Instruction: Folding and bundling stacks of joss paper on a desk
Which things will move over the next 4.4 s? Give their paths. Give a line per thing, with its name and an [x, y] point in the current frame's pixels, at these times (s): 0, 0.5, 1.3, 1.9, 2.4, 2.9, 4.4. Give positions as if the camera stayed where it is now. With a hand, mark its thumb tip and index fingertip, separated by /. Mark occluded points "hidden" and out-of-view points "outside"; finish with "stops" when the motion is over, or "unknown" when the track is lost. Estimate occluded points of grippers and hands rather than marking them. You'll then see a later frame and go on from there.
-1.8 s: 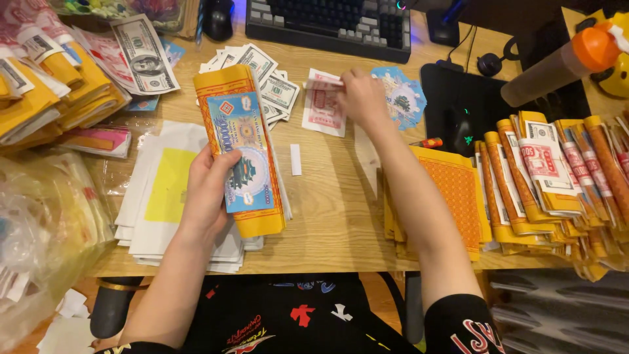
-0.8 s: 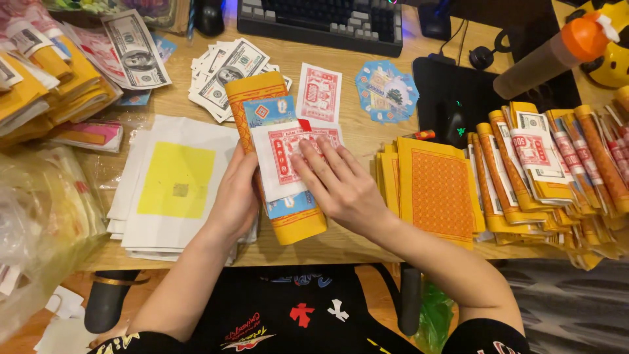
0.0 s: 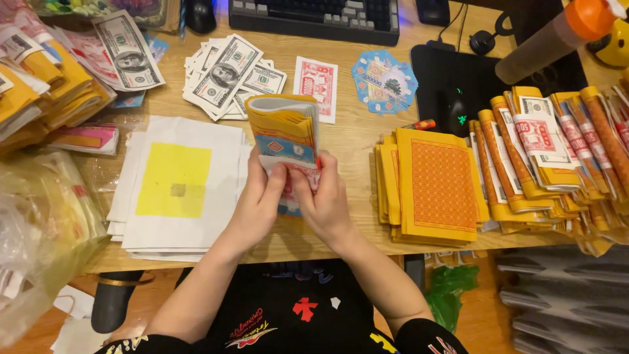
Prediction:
folded yellow joss paper bundle with banknotes: [286, 152] [278, 161] [274, 173] [311, 205] [295, 196] [304, 179] [338, 160]
red and white joss note with red tab: [291, 177] [287, 174] [278, 184] [312, 211] [298, 199] [306, 188] [315, 174]
left hand: [279, 168]/[268, 134] [270, 163]/[275, 151] [265, 170]/[269, 162] [308, 193]/[313, 192] [287, 181]/[298, 176] [300, 182]/[298, 167] [242, 149]/[267, 153]
right hand: [294, 172]/[309, 154] [338, 191]/[337, 180] [365, 185]/[367, 184] [331, 203]/[328, 199] [349, 198]/[338, 171] [308, 177]/[314, 160] [341, 162]/[365, 143]

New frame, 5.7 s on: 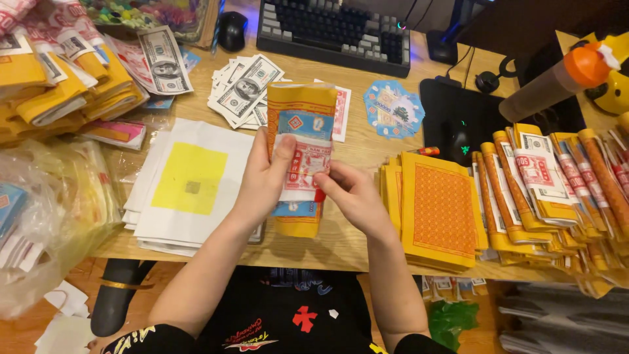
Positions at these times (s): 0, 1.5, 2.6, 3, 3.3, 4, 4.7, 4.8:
folded yellow joss paper bundle with banknotes: [300, 160] [560, 174] [556, 178] stops
red and white joss note with red tab: [305, 167] [559, 171] [551, 176] stops
orange patterned yellow joss sheet: [438, 208] [438, 208] [464, 188] [343, 179] [345, 180] [400, 152] [378, 158] [374, 187]
white joss sheet with yellow square: [191, 180] [191, 180] [227, 175] [269, 182] [296, 188] [369, 202] [372, 202] [359, 216]
left hand: [292, 137]/[293, 127] [201, 158]/[208, 150] [209, 167]/[218, 159] [285, 158]/[313, 149] [310, 184]/[315, 153] [288, 182]/[284, 139] [318, 197]/[324, 182] [312, 200]/[327, 182]
right hand: [319, 177]/[312, 166] [547, 187]/[559, 180] [483, 209]/[507, 176] [375, 186]/[393, 162] [370, 185]/[395, 158] [387, 209]/[399, 185] [424, 205]/[421, 176] [417, 209]/[410, 180]

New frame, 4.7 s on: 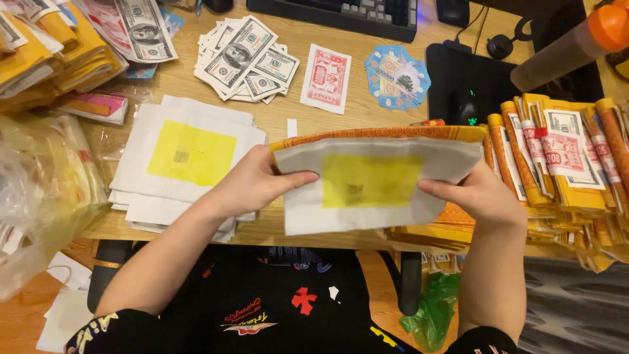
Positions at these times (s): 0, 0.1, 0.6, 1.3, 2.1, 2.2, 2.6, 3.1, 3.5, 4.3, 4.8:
orange patterned yellow joss sheet: [378, 135] [373, 166] [380, 230] [329, 179] [370, 148] [370, 149] [363, 135] [363, 108] [315, 119] [297, 152] [302, 161]
white joss sheet with yellow square: [371, 182] [357, 197] hidden hidden hidden hidden hidden hidden hidden hidden hidden
imitation hundred-dollar note: [239, 52] [239, 52] [239, 52] [239, 52] [243, 50] [244, 51] [280, 20] [350, 101] hidden hidden hidden
blue joss banknote: hidden hidden hidden hidden hidden hidden hidden [401, 75] [401, 75] [387, 71] [343, 98]
left hand: [313, 179]/[319, 162] [306, 182]/[322, 162] [285, 215]/[325, 176] [322, 164]/[320, 155] [263, 70]/[239, 47] [249, 67]/[239, 44] [261, 46]/[274, 50] [342, 136]/[348, 108] [323, 132]/[306, 103] [297, 149]/[300, 134] [291, 142]/[296, 136]
right hand: [427, 185]/[424, 154] [418, 189]/[412, 158] [437, 188]/[430, 198] [332, 160]/[338, 134] [374, 150]/[374, 136] [373, 150]/[373, 136] [372, 139]/[371, 122] [354, 130]/[363, 105] [341, 138]/[326, 107] [392, 92]/[396, 72] [359, 91]/[347, 87]

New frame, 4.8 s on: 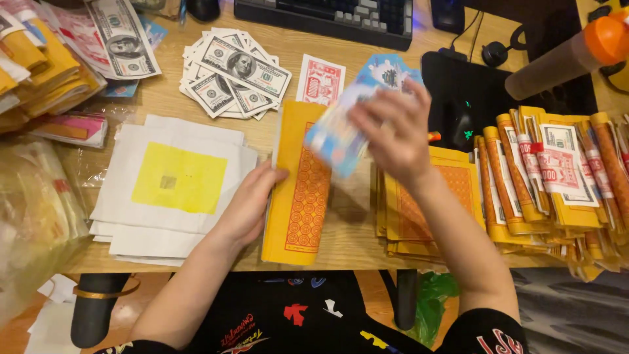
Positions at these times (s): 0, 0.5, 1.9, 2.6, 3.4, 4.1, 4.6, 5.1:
orange patterned yellow joss sheet: [299, 183] [311, 195] [237, 154] [270, 164] [256, 162] [291, 193] [245, 161] [253, 164]
imitation hundred-dollar note: hidden hidden [233, 165] [265, 170] [252, 191] [290, 210] [249, 177] [247, 173]
blue joss banknote: [344, 128] [319, 203] hidden hidden hidden hidden hidden hidden
red and white joss note: [320, 81] [320, 81] [327, 80] [301, 152] [272, 190] [300, 209] [260, 185] [253, 177]
left hand: [287, 168]/[292, 158] [299, 179]/[316, 170] [231, 165]/[231, 154] [251, 164]/[257, 143] [255, 180]/[254, 157] [283, 192]/[291, 182] [237, 169]/[243, 150] [237, 164]/[241, 146]
right hand: [361, 118]/[348, 114] [326, 213]/[309, 209] [333, 111]/[327, 101] [318, 151]/[325, 138] [291, 202]/[300, 166] [317, 230]/[317, 204] [441, 223]/[434, 207] [477, 244]/[496, 239]

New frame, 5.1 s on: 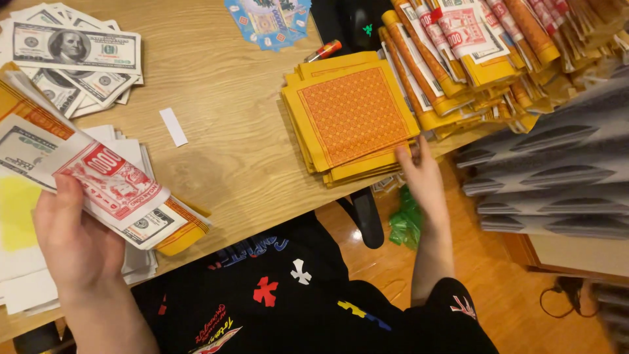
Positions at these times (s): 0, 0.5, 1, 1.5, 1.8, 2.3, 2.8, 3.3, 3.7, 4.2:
orange patterned yellow joss sheet: [98, 167] [100, 168] [114, 172] [139, 182] [141, 184] [138, 180] [132, 178] [131, 176] [128, 178] [171, 197]
imitation hundred-dollar note: [86, 182] [104, 181] [118, 182] [142, 190] [142, 190] [139, 189] [134, 188] [136, 186] [131, 188] [171, 210]
red and white joss note: [110, 181] [130, 185] [140, 184] [155, 186] [158, 187] [155, 185] [153, 186] [157, 187] [152, 188] [195, 216]
left hand: [65, 177]/[76, 152] [90, 177]/[93, 152] [91, 176]/[105, 163] [111, 179]/[123, 164] [114, 179]/[127, 163] [116, 179]/[124, 155] [110, 178]/[121, 163] [110, 176]/[124, 158] [108, 177]/[121, 161] [156, 197]/[170, 187]
right hand: [398, 147]/[421, 134] [298, 183]/[297, 161] [308, 165]/[308, 163] [295, 167]/[292, 144] [294, 161]/[296, 146] [265, 211]/[267, 177] [277, 203]/[289, 167] [323, 168]/[308, 134] [319, 174]/[312, 167] [267, 194]/[262, 189]

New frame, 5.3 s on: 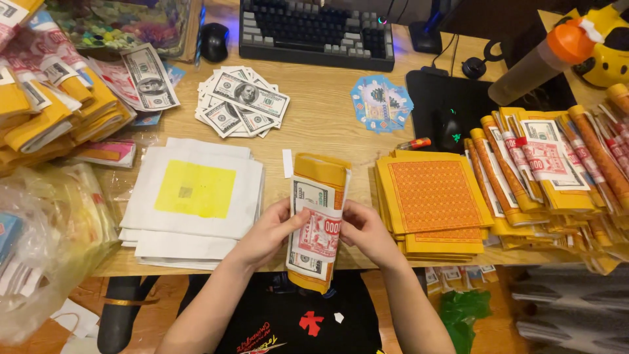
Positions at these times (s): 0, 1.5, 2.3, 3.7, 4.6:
orange patterned yellow joss sheet: [316, 222] [304, 148] [346, 148] [353, 173] [528, 142]
imitation hundred-dollar note: [313, 228] hidden [337, 166] [358, 180] hidden
red and white joss note: [319, 234] hidden [331, 171] [357, 186] [531, 145]
left hand: [310, 209]/[317, 206] [331, 184]/[318, 178] [272, 144]/[286, 160] [338, 186]/[341, 170] [226, 24]/[221, 41]
right hand: [332, 224]/[328, 218] [327, 177]/[328, 178] [353, 159]/[367, 143] [363, 168]/[373, 150] [432, 55]/[433, 42]

